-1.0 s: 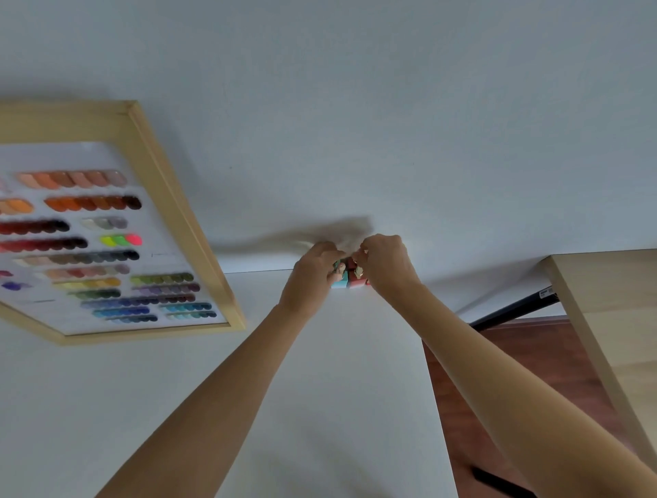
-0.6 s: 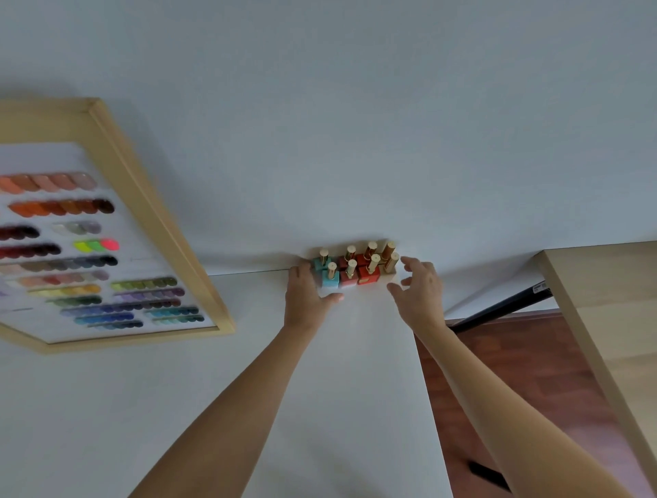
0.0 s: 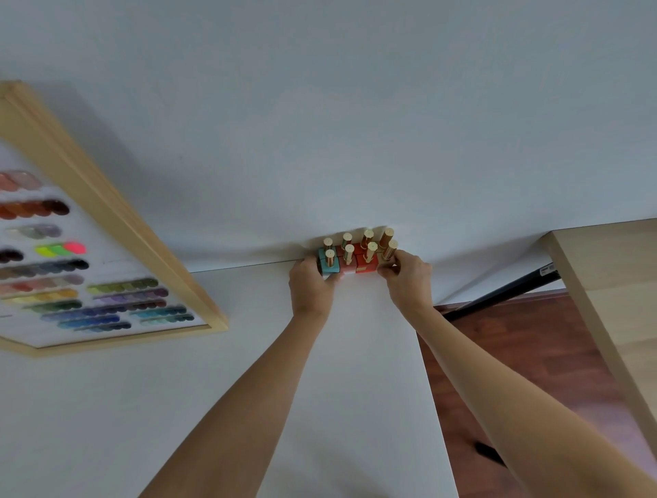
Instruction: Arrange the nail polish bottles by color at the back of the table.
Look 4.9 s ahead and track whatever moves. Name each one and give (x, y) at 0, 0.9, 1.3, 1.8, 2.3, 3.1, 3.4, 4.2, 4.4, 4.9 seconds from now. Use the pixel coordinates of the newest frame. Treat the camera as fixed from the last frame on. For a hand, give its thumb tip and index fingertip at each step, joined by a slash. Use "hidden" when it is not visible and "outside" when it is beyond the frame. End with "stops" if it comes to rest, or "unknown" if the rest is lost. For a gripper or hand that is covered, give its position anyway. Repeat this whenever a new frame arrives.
dark red nail polish bottle: hidden outside outside outside (289, 344) (299, 269) (299, 265) (310, 255) stops
raspberry pink nail polish bottle: hidden outside outside outside (349, 386) (312, 285) (304, 282) (315, 267) stops
left hand: (343, 273)/(326, 263) outside outside outside/(348, 495) (287, 328)/(287, 322) (285, 279)/(296, 255) (310, 293)/(299, 278) (316, 275)/(310, 271) (315, 279)/(309, 270) (306, 338)/(288, 301)
right hand: (386, 268)/(383, 269) outside outside outside (357, 380)/(363, 373) (319, 278)/(325, 281) (307, 274)/(315, 277) (393, 266)/(388, 272) (395, 273)/(389, 269) (385, 318)/(393, 287)

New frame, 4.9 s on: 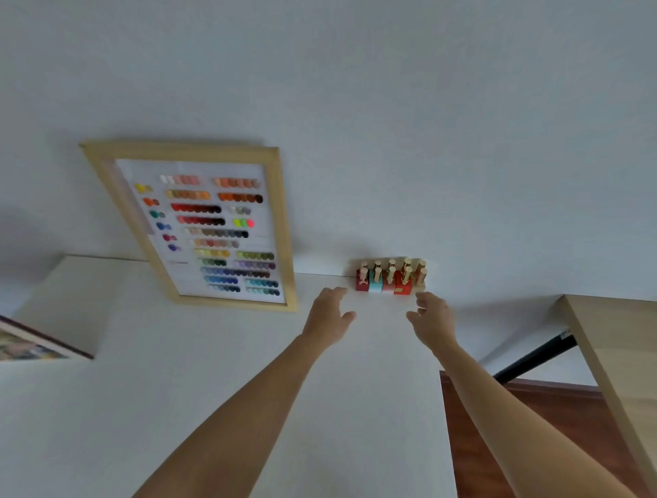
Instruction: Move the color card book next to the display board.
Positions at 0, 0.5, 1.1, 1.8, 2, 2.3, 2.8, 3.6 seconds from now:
open color card book: (31, 344) (31, 344) (31, 344) outside outside outside (18, 248) (25, 244)
left hand: (353, 312)/(345, 288) (244, 336)/(232, 306) outside outside outside outside outside outside
right hand: (410, 314)/(418, 296) (319, 318)/(323, 300) (15, 399)/(31, 374) outside outside outside (65, 211)/(69, 205) (66, 207)/(60, 186)

